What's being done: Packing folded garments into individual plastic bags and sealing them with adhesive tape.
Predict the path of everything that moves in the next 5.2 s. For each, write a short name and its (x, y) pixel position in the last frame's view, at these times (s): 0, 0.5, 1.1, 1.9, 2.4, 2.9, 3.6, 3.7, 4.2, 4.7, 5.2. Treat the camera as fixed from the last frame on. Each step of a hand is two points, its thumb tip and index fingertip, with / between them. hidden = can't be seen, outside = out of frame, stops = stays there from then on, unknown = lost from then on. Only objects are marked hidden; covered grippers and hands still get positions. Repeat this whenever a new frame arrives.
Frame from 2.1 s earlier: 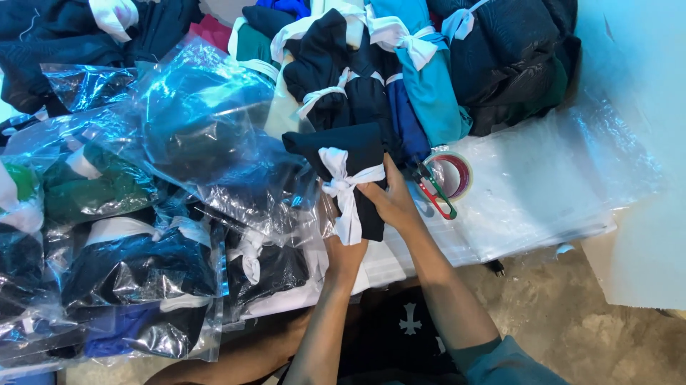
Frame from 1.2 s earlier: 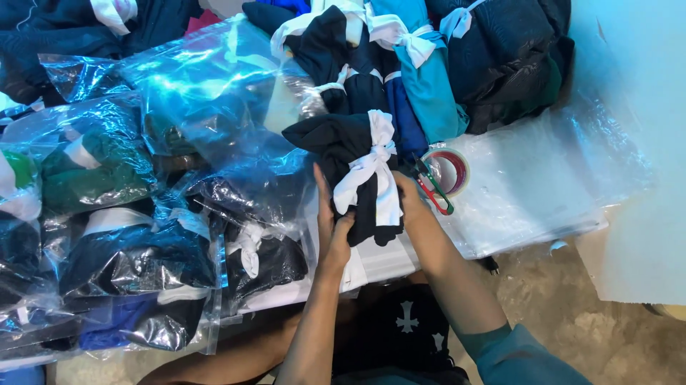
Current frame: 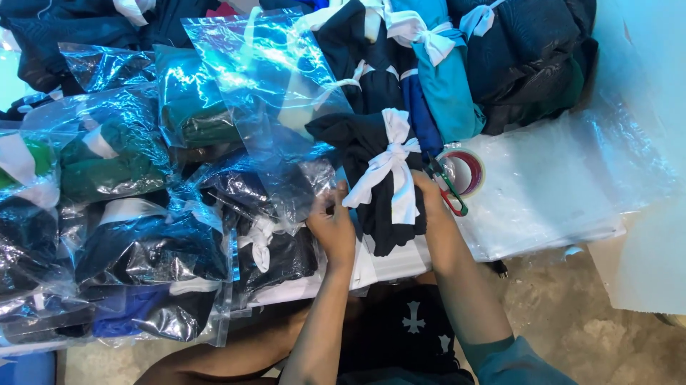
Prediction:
black folded garment tied with white strip: (381, 176) (388, 173) (383, 172) (382, 167) (375, 238) (370, 221) (368, 202) (370, 199) (374, 188) (378, 193) (378, 185)
clear plastic bag: (273, 107) (289, 107) (286, 107) (270, 108) (278, 106) (282, 100) (278, 96) (276, 92) (296, 89) (279, 96) (244, 89)
left hand: (340, 186)/(340, 187) (345, 183)/(357, 208) (343, 186)/(351, 190) (340, 181)/(352, 179) (328, 190)/(346, 195) (324, 197)/(333, 190) (314, 201)/(322, 177) (309, 199)/(322, 173) (315, 194)/(322, 170) (305, 194)/(324, 169) (314, 182)/(317, 152)
right hand: (404, 177)/(397, 179) (411, 176)/(406, 183) (408, 175)/(401, 182) (393, 184)/(382, 160) (397, 198)/(376, 163) (404, 212)/(367, 165) (392, 203)/(371, 156) (396, 199)/(374, 155) (396, 189)/(380, 137) (399, 197)/(373, 145) (397, 188)/(383, 130)

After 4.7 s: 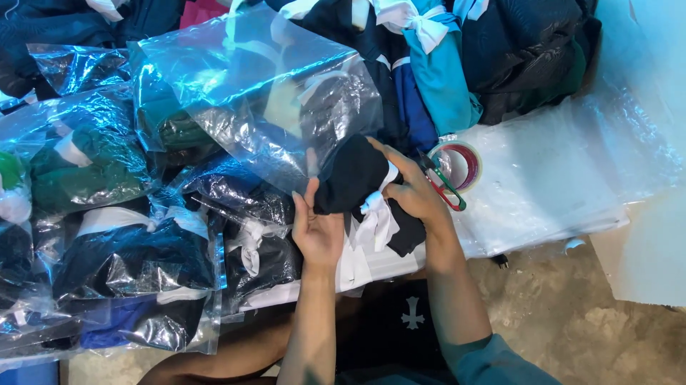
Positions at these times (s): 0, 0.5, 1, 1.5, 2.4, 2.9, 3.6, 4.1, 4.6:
black folded garment tied with white strip: (370, 192) (370, 184) (365, 195) (372, 210) (370, 193) (364, 172) (362, 168) (361, 173) (359, 179)
clear plastic bag: (263, 94) (223, 88) (227, 91) (267, 87) (270, 92) (271, 99) (273, 107) (273, 107) (265, 108)
left hand: (294, 195)/(313, 169) (302, 184)/(305, 152) (299, 184)/(303, 158) (300, 185)/(316, 158) (296, 189)/(309, 160) (315, 191)/(330, 163) (363, 192)/(368, 175) (346, 192)/(360, 191) (334, 195)/(304, 163)
right hand: (392, 196)/(364, 143) (389, 187)/(374, 126) (363, 197)/(371, 143) (401, 203)/(394, 170) (372, 177)/(373, 131) (368, 163)/(380, 115) (381, 139)/(387, 110) (362, 141)/(371, 123) (370, 152)/(369, 125)

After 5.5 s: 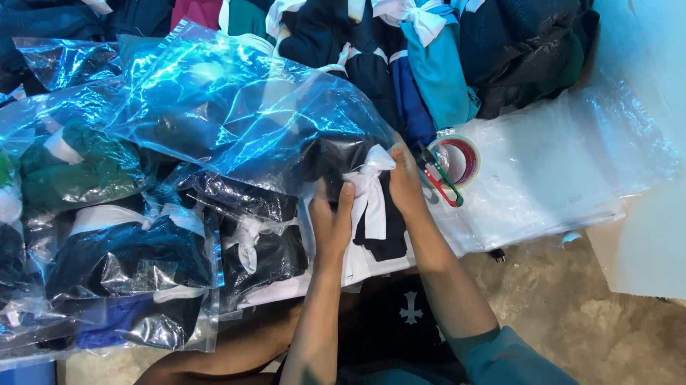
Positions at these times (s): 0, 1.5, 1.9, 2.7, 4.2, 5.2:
black folded garment tied with white strip: (359, 187) (338, 153) (330, 148) (354, 116) (329, 130) (337, 131)
clear plastic bag: (257, 112) (286, 88) (282, 88) (349, 92) (343, 139) (348, 139)
left hand: (354, 181)/(346, 177) (376, 183)/(348, 168) (362, 178)/(340, 169) (362, 192)/(326, 155) (367, 183)/(331, 155) (361, 178)/(344, 162)
right hand: (392, 130)/(386, 124) (373, 147)/(376, 123) (369, 168)/(362, 143) (377, 187)/(396, 137) (349, 149)/(358, 120) (362, 155)/(371, 135)

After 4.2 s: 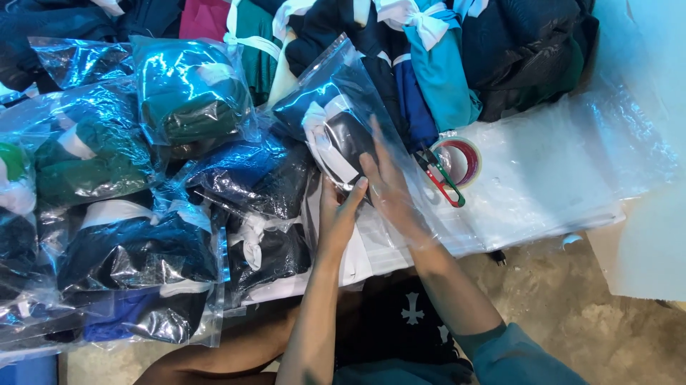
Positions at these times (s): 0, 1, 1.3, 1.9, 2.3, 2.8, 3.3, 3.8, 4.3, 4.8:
black folded garment tied with white strip: (336, 130) (343, 132) (338, 129) (338, 133) (344, 133) (342, 138) stops
left hand: (372, 183)/(336, 155) (365, 178)/(349, 163) (373, 178)/(354, 164) (372, 184)/(326, 171) (379, 179)/(388, 165) (369, 184)/(377, 161) (376, 205)/(376, 182) (356, 201)/(372, 183) (349, 222)/(361, 206) (350, 200)/(352, 194)
right hand: (355, 149)/(364, 121) (367, 155)/(376, 136) (371, 171)/(383, 134) (373, 165)/(382, 155) (369, 168)/(375, 155) (376, 220)/(377, 199) (381, 216)/(383, 237) (395, 176)/(382, 158) (417, 159)/(410, 135) (431, 165)/(414, 155)

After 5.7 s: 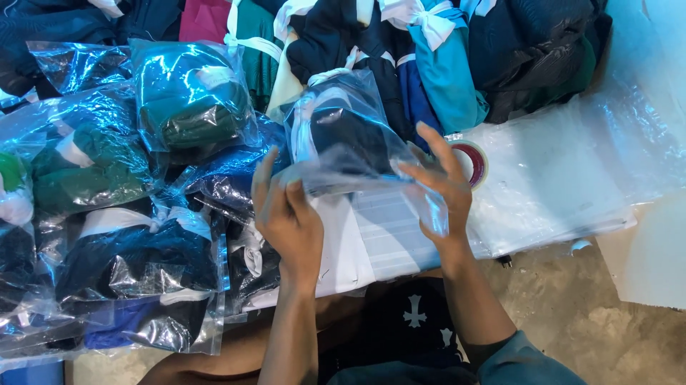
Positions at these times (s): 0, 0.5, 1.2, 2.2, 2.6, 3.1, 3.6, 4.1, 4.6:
black folded garment tied with white strip: (341, 137) (348, 162) (358, 164) (362, 172) (363, 177) (362, 176) (360, 179) (361, 180) (365, 197)
clear plastic bag: (348, 150) (351, 157) (362, 161) (364, 169) (365, 173) (364, 172) (360, 176) (361, 177) (365, 194)
left hand: (295, 182)/(308, 171) (270, 173)/(304, 185) (278, 176)/(310, 186) (287, 178)/(311, 200) (306, 185)/(310, 184) (382, 173)/(371, 142) (376, 170)/(373, 141) (377, 170)/(372, 141) (379, 175)/(375, 164)
right hand: (399, 186)/(394, 167) (431, 163)/(401, 170) (438, 192)/(424, 190) (446, 178)/(423, 201) (426, 172)/(416, 200) (426, 183)/(415, 192) (384, 185)/(379, 152) (380, 185)/(378, 150) (385, 191)/(376, 155)

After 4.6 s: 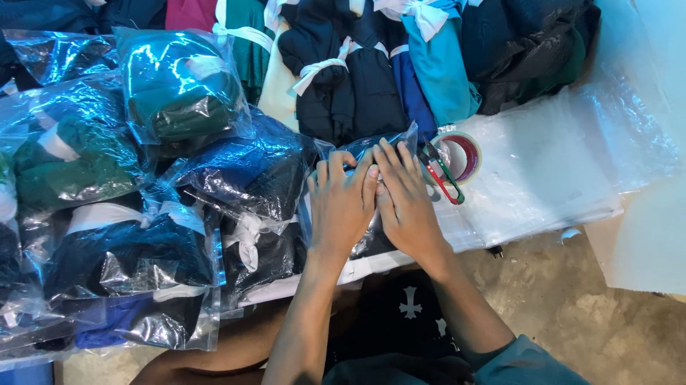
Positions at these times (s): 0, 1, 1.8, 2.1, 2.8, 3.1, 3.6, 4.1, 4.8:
left hand: (376, 171)/(372, 160) (375, 169)/(377, 147) (367, 169)/(351, 141) (399, 171)/(393, 144) (405, 170)/(396, 146) (401, 168)/(387, 142) (390, 168)/(377, 148) (380, 164)/(375, 149) (391, 166)/(373, 149)
right hand: (382, 186)/(373, 151) (384, 178)/(380, 146) (379, 174)/(373, 146) (368, 175)/(379, 152) (364, 187)/(373, 153) (370, 174)/(381, 144) (382, 176)/(376, 148) (384, 168)/(376, 146) (383, 162)/(372, 170)

